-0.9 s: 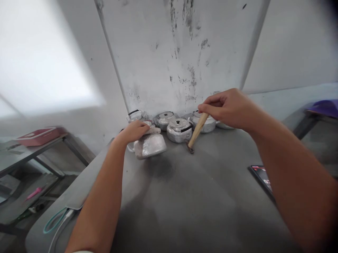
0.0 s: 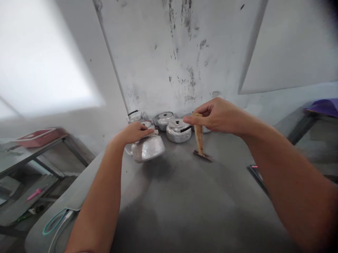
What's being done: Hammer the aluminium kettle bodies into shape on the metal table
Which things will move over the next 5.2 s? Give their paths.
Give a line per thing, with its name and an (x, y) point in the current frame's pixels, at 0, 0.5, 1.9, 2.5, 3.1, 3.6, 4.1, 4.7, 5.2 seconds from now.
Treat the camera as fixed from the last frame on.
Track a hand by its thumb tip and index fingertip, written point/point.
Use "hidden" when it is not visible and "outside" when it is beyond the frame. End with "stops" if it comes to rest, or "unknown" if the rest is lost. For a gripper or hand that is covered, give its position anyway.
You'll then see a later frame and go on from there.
lidless aluminium kettle with wrapped handle: (149, 148) (149, 149) (153, 149) (152, 148) (150, 149) (153, 148) (157, 148) (155, 164) (164, 163)
wooden-handled hammer: (199, 136) (199, 137) (205, 146) (207, 149) (198, 141) (199, 138) (197, 138) (205, 130) (206, 131)
left hand: (155, 131)/(145, 140) (156, 131)/(145, 139) (159, 133)/(145, 141) (159, 133)/(149, 142) (159, 134)/(145, 143) (154, 132)/(149, 139) (155, 134)/(150, 140) (161, 142)/(152, 147) (167, 143)/(158, 147)
right hand: (182, 122)/(204, 128) (186, 123)/(198, 127) (193, 106)/(203, 117) (205, 108)/(209, 110) (198, 107)/(209, 112) (195, 115)/(204, 120) (196, 114)/(211, 119) (208, 107)/(214, 113) (200, 119)/(209, 121)

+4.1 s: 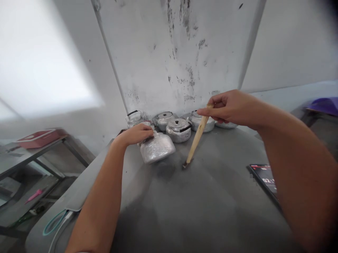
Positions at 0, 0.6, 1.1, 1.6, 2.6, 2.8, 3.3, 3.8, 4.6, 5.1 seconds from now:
lidless aluminium kettle with wrapped handle: (156, 148) (155, 164) (163, 162) (165, 164) (157, 159) (156, 160) (158, 163) stops
wooden-handled hammer: (197, 138) (204, 130) (205, 131) (202, 130) (190, 126) (187, 128) (195, 143) (194, 154) stops
left hand: (154, 134)/(150, 140) (161, 142)/(152, 147) (167, 142)/(157, 147) (173, 160)/(162, 140) (161, 157)/(161, 132) (158, 156)/(159, 133) (161, 160)/(161, 135) (164, 162)/(164, 136) (153, 146)/(155, 142) (154, 146)/(155, 142)
right hand: (195, 113)/(211, 118) (207, 107)/(213, 112) (199, 118)/(209, 120) (193, 114)/(199, 118) (196, 105)/(200, 107) (195, 109)/(198, 111) (210, 139)/(201, 134) (194, 142)/(193, 139) (176, 122)/(178, 119) (176, 123)/(177, 120)

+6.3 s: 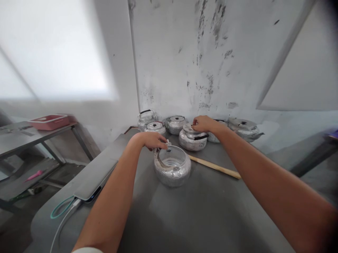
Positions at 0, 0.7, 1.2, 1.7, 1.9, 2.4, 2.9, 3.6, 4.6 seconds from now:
aluminium lid with black knob: (192, 128) (191, 128) (190, 125) (172, 137) (176, 142) (177, 153) (176, 153) (175, 156) (175, 156)
aluminium kettle with black handle: (193, 141) (191, 140) (198, 136) stops
left hand: (169, 149)/(167, 145) (169, 149)/(168, 144) (169, 149)/(167, 144) (164, 146)/(166, 148) (165, 145)/(166, 148) (170, 138)/(168, 142) (171, 154)/(174, 139) (173, 145)/(173, 143) (172, 143)/(173, 144)
right hand: (192, 128)/(193, 125) (191, 128)/(193, 124) (190, 123)/(193, 119) (176, 135)/(179, 137) (177, 142)/(179, 142) (175, 153)/(176, 154) (175, 157)/(175, 157) (171, 156)/(178, 157) (172, 157)/(174, 154)

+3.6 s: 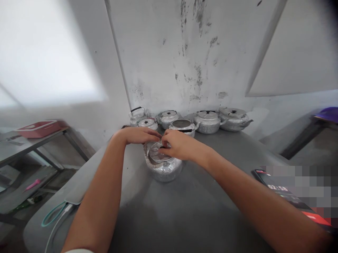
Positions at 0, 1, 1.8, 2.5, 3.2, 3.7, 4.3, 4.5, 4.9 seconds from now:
left hand: (160, 140)/(163, 138) (159, 139)/(163, 139) (160, 139)/(163, 140) (160, 139)/(162, 140) (158, 140)/(162, 140) (152, 143)/(162, 139) stops
right hand: (160, 151)/(167, 151) (161, 152)/(163, 149) (163, 153)/(164, 152) (163, 153)/(165, 151) (163, 151)/(165, 150) (165, 149)/(165, 149) (165, 145)/(166, 144) (164, 146)/(166, 146) (163, 149)/(166, 148)

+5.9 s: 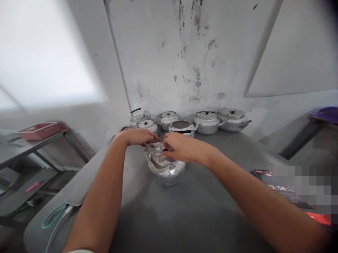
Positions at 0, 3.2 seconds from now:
left hand: (153, 143)/(162, 142) (156, 165)/(168, 133)
right hand: (165, 154)/(168, 153) (163, 147)/(168, 143)

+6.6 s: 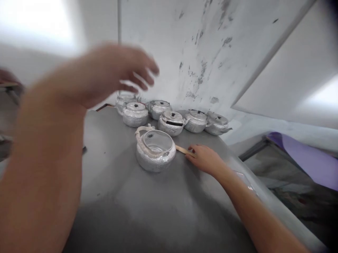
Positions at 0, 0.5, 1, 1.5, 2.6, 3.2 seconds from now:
lidless aluminium kettle with wrapped handle: (156, 150) (150, 155) (145, 135) (153, 139) (156, 145) (157, 144)
wooden-handled hammer: (185, 151) (188, 147) (219, 116) (232, 135) (250, 144) (230, 142)
left hand: (143, 82)/(147, 89) (146, 139)/(154, 122) (156, 126)/(161, 113) (178, 129)/(167, 119) (186, 144)/(177, 124) (185, 145)/(177, 123)
right hand: (188, 154)/(189, 152) (198, 154)/(198, 155) (209, 137)/(213, 150) (206, 146)/(223, 159) (247, 153)/(260, 175) (229, 152)/(242, 167)

